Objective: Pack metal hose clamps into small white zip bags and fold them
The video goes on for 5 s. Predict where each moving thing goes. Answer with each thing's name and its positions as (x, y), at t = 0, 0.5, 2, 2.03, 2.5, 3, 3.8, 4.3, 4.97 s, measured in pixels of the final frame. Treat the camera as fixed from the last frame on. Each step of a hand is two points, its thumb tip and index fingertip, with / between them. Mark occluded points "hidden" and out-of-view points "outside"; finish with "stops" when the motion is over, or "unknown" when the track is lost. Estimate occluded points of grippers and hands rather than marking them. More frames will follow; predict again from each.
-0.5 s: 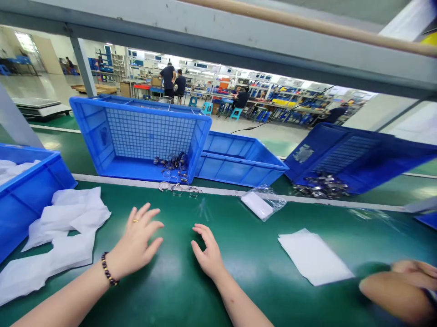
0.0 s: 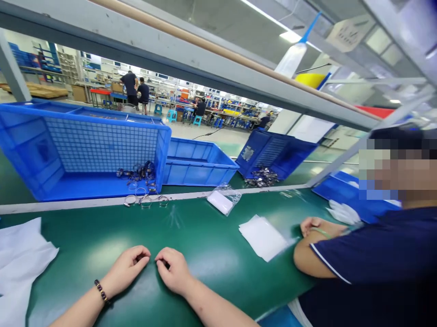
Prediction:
stack of flat white bags: (264, 237) (264, 237) (262, 229) (264, 230) (262, 230) (236, 236) (148, 269) (116, 257) (106, 255)
left hand: (149, 257)/(151, 261) (145, 248)/(145, 247) (146, 247)/(144, 245) (146, 247)/(144, 245) (145, 248)/(144, 247) (146, 244)/(144, 242) (133, 247)/(134, 230) (96, 239)/(94, 224) (138, 252)/(132, 264)
right hand: (161, 263)/(155, 264) (139, 257)/(141, 250) (253, 233)/(249, 235) (254, 233)/(250, 235) (257, 232)/(254, 233) (226, 227)/(223, 227) (183, 219)/(179, 222) (176, 226)/(172, 230) (164, 240)/(161, 245)

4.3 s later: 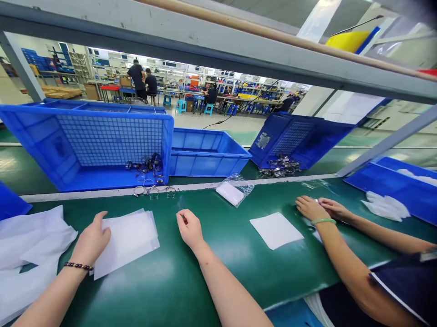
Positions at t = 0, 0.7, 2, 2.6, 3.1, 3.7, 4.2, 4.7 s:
stack of flat white bags: (125, 242) (115, 240) (119, 234) stops
left hand: (108, 226)/(105, 212) (145, 238)/(139, 248) unknown
right hand: (180, 216)/(176, 219) (170, 228)/(167, 232) (148, 265)/(161, 256) (151, 260)/(159, 258) (153, 260)/(163, 258) (154, 241)/(164, 249) (158, 234)/(165, 244) (156, 234)/(164, 241)

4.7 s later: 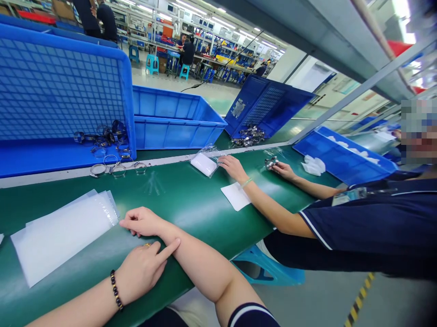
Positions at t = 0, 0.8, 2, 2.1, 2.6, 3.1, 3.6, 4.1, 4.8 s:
left hand: (162, 260)/(177, 241) (162, 260)/(177, 245) (162, 260)/(177, 246) (162, 260)/(176, 242) (160, 255)/(174, 239) (159, 258)/(175, 244) (164, 267)/(182, 254) (164, 267)/(182, 254) (163, 272)/(181, 256)

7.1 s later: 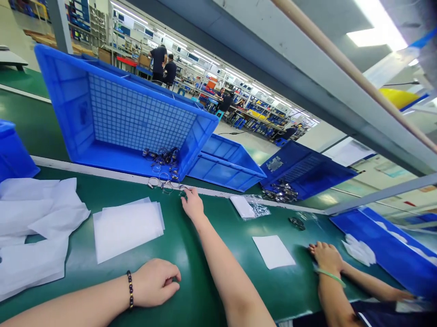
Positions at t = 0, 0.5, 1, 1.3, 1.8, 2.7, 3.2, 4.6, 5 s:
metal hose clamps: (183, 191) (166, 187) (169, 207) (165, 242) (169, 258) (184, 233) (182, 233) (175, 241) (172, 252)
left hand: (174, 285)/(179, 287) (175, 283)/(180, 285) (164, 231)/(170, 231) (171, 244)/(170, 246) (160, 259)/(175, 247) (171, 249)/(168, 225) (161, 224)/(160, 227) (158, 245)/(159, 250) (164, 249)/(163, 254)
right hand: (184, 198)/(183, 193) (168, 194)/(166, 194) (171, 216)/(168, 218) (175, 266)/(168, 260) (180, 267)/(177, 259) (188, 245)/(186, 249) (188, 244)/(187, 248) (185, 252)/(181, 255) (182, 259)/(183, 267)

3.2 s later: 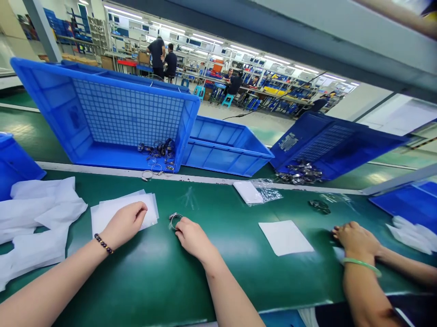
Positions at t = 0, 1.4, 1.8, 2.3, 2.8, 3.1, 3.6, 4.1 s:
metal hose clamps: (175, 222) (165, 228) (163, 238) (162, 244) (151, 251) (147, 255) hidden hidden
single white zip bag: hidden (134, 235) (136, 240) (137, 254) (134, 256) (131, 258) (135, 255) (150, 236)
left hand: (146, 213)/(147, 217) (147, 233)/(147, 238) (151, 236)/(150, 241) (153, 230)/(153, 238) (157, 234)/(157, 238) (152, 242)/(154, 246) (153, 238)/(148, 242) (143, 225)/(146, 231)
right hand: (180, 232)/(178, 236) (173, 238)/(169, 242) (171, 246)/(172, 253) (169, 251)/(160, 243) (169, 255)/(161, 251) (169, 263)/(161, 256) (169, 249)/(167, 243) (154, 267)/(160, 229)

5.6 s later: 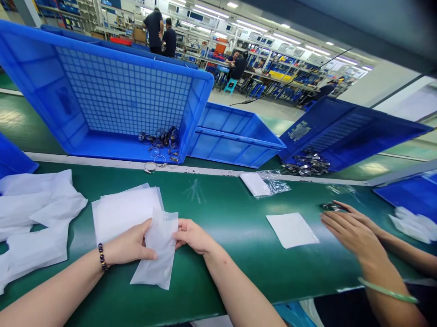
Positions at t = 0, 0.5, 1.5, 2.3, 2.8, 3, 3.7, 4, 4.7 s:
single white zip bag: (157, 250) (157, 261) (157, 256) (156, 257) (156, 256) (156, 257) (156, 256) (157, 256) (159, 253)
left hand: (157, 255)/(163, 230) (159, 251)/(164, 245) (153, 223)/(155, 223) (153, 226)/(155, 223) (153, 226)/(157, 223) (153, 225)/(155, 223) (151, 225)/(156, 223) (152, 226)/(158, 223) (150, 226)/(156, 217)
right hand: (171, 238)/(164, 232) (170, 244)/(166, 238) (159, 220)/(154, 219) (158, 217)/(155, 216) (157, 218)/(154, 218) (158, 219)/(154, 216) (157, 218)/(153, 219) (161, 215)/(159, 220) (193, 195)/(190, 198)

